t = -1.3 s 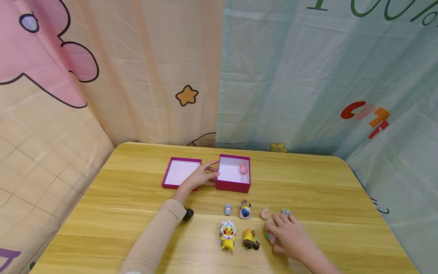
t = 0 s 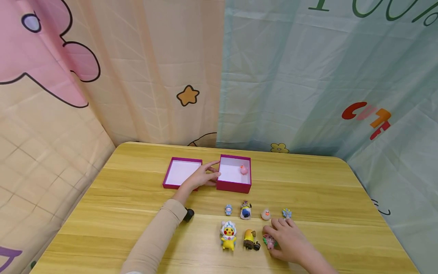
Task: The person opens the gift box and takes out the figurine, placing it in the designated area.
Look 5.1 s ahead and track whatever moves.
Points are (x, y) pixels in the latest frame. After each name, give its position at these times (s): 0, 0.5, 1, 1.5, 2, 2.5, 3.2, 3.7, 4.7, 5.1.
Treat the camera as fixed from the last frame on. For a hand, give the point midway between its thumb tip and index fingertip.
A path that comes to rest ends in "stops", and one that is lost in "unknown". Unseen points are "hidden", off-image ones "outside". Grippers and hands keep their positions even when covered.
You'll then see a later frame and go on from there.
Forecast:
right hand: (266, 244) (265, 241) (266, 201) (253, 173) (245, 168) (240, 167) (239, 167) (241, 168) (240, 168) (239, 164)

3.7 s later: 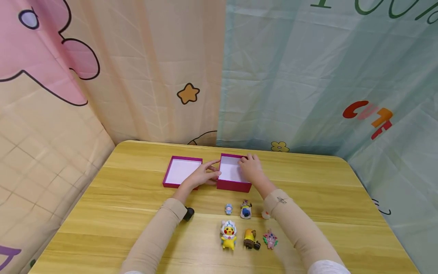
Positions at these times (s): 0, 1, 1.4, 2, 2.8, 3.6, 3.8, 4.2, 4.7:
right hand: (241, 167) (240, 167) (240, 163) (239, 161) (249, 165) (271, 189) (274, 193) (283, 206) (292, 223)

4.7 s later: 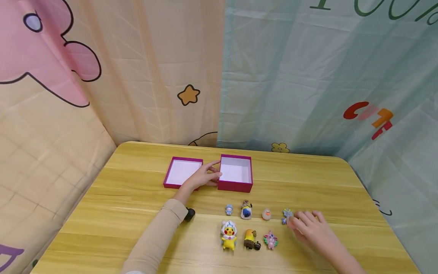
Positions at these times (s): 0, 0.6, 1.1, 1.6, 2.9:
small round pink figurine: (291, 224) (293, 234) (294, 242) stops
right hand: (292, 225) (292, 242) stops

